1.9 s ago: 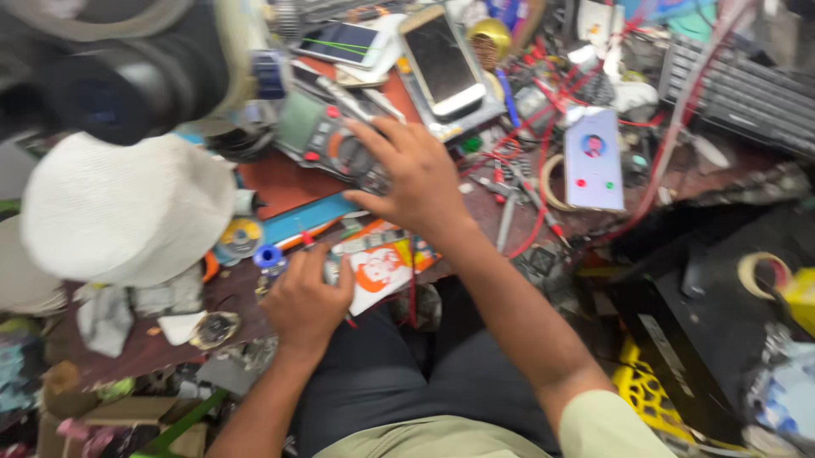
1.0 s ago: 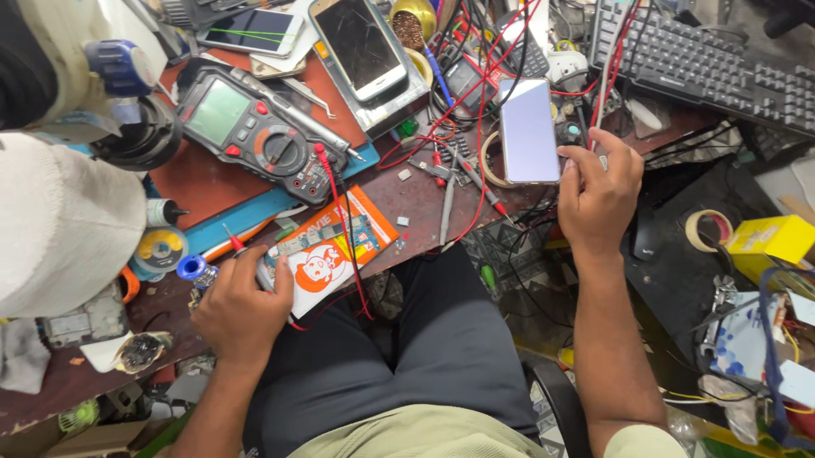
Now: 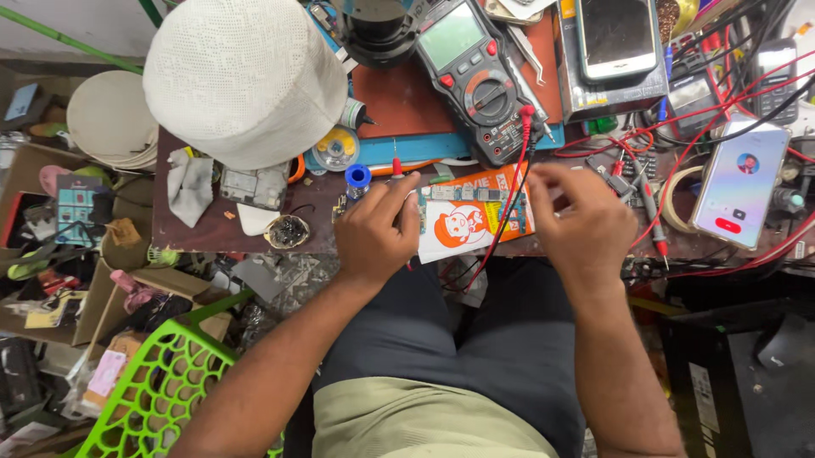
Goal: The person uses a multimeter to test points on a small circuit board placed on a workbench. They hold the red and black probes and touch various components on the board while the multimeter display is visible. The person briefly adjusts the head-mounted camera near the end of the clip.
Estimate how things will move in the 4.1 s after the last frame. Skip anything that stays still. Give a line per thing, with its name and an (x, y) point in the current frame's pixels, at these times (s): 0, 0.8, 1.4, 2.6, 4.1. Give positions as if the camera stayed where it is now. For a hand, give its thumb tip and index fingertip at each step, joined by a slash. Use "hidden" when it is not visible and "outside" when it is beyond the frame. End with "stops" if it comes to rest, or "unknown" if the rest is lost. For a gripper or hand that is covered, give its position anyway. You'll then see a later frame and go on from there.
digital multimeter: (476, 79) (478, 76) (471, 61) (488, 59) (501, 39)
right hand: (534, 176)/(539, 172) (485, 103)/(488, 98) (454, 108)/(484, 65) (455, 116)/(465, 72) (546, 113)/(606, 67)

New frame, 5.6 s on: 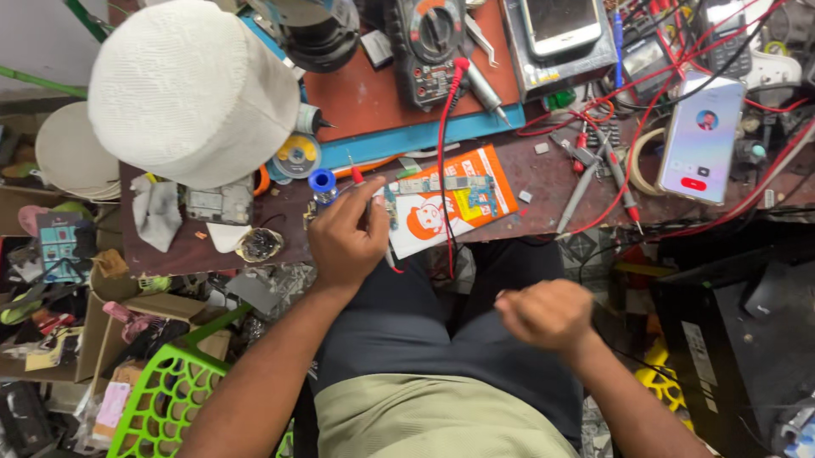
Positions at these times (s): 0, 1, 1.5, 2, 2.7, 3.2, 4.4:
grey test probe with red lead: (372, 214) (261, 273) (208, 253) (324, 296) (371, 275) (352, 246) (391, 242)
grey test probe with black lead: hidden (796, 161) (778, 175) (727, 338) (508, 298) (549, 265) (493, 243)
left hand: (376, 201)/(379, 180) (293, 243)/(296, 199) (197, 245)/(255, 185) (372, 254)/(390, 222) (415, 245)/(444, 216) (409, 217)/(398, 182) (426, 208)/(413, 194)
right hand: (499, 295)/(512, 300) (744, 201)/(745, 209) (671, 189)/(683, 188) (765, 298)/(796, 292) (470, 255)/(499, 250) (544, 216)/(534, 196) (473, 208)/(482, 197)

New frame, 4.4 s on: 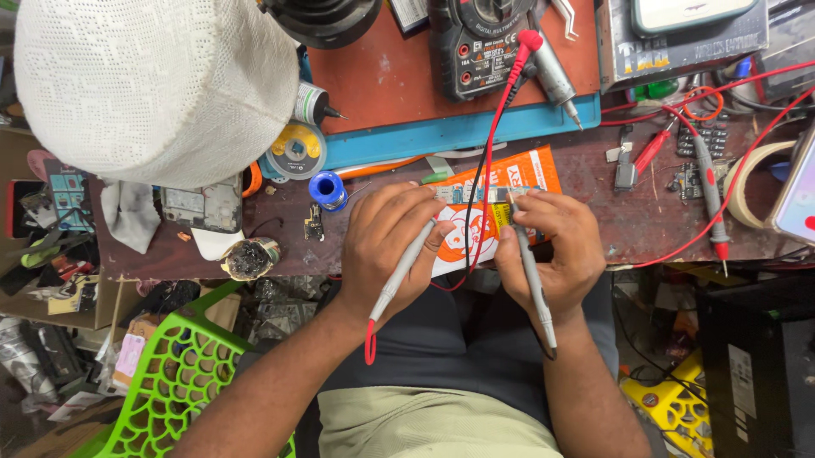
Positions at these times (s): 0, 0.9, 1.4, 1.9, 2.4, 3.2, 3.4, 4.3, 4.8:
grey test probe with black lead: (531, 274) (588, 278) (574, 281) (564, 279) stops
right hand: (510, 225)/(523, 215) (533, 222)/(550, 220) (521, 220)/(541, 228) (518, 219)/(536, 225) stops

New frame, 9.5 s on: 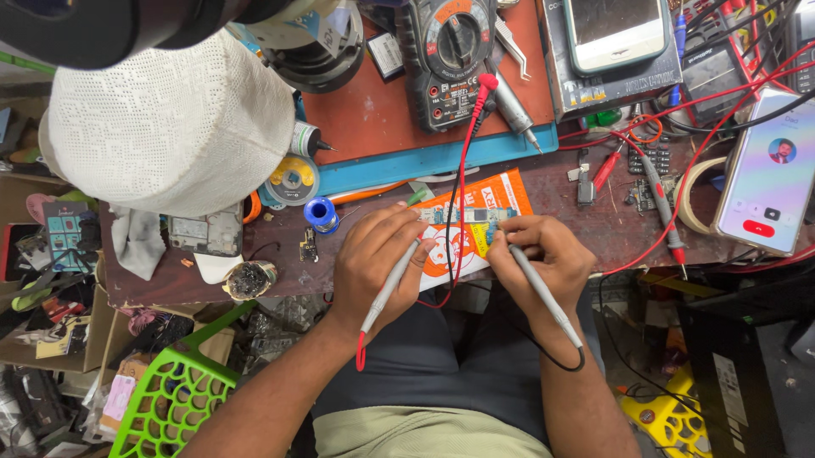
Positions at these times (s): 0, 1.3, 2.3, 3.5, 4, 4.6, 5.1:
grey test probe with black lead: (541, 289) (537, 285) (536, 285) (591, 284) (646, 284) (581, 290) (575, 286)
right hand: (499, 232)/(517, 239) (498, 229)/(513, 235) (498, 230)/(514, 236) (530, 237)/(546, 240) (581, 233)/(603, 236) (520, 246)/(537, 251) (513, 248)/(530, 251)

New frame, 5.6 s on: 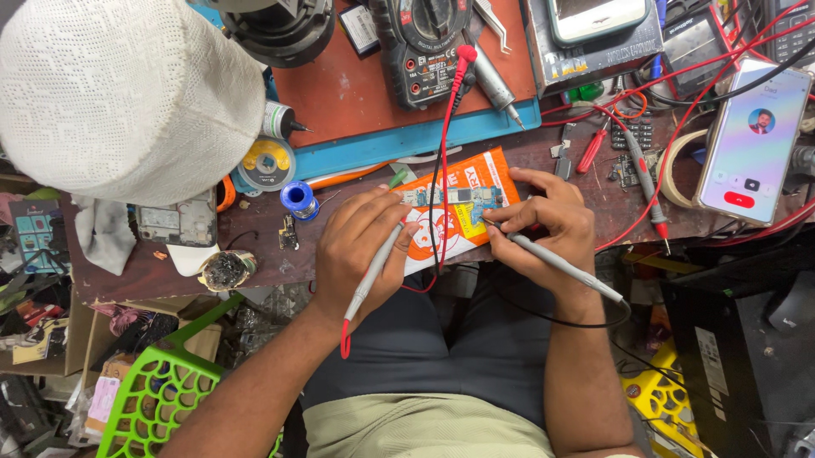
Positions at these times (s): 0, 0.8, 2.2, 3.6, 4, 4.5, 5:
grey test probe with red lead: (374, 268) (374, 268) (377, 268) (353, 257) (313, 264) (359, 242) (368, 235)
grey test probe with black lead: (556, 262) (556, 265) (562, 258) (578, 266) (519, 247) (548, 307) (502, 296)
left hand: (412, 227)/(404, 210) (412, 228)/(404, 209) (413, 227)/(405, 209) (401, 212)/(392, 196) (357, 214)/(367, 199) (407, 226)/(408, 216) (416, 223)/(414, 210)
right hand: (494, 229)/(510, 231) (493, 232)/(508, 232) (496, 228)/(509, 228) (539, 218)/(539, 202) (485, 205)/(495, 202) (523, 245)/(512, 226) (457, 254)/(471, 253)

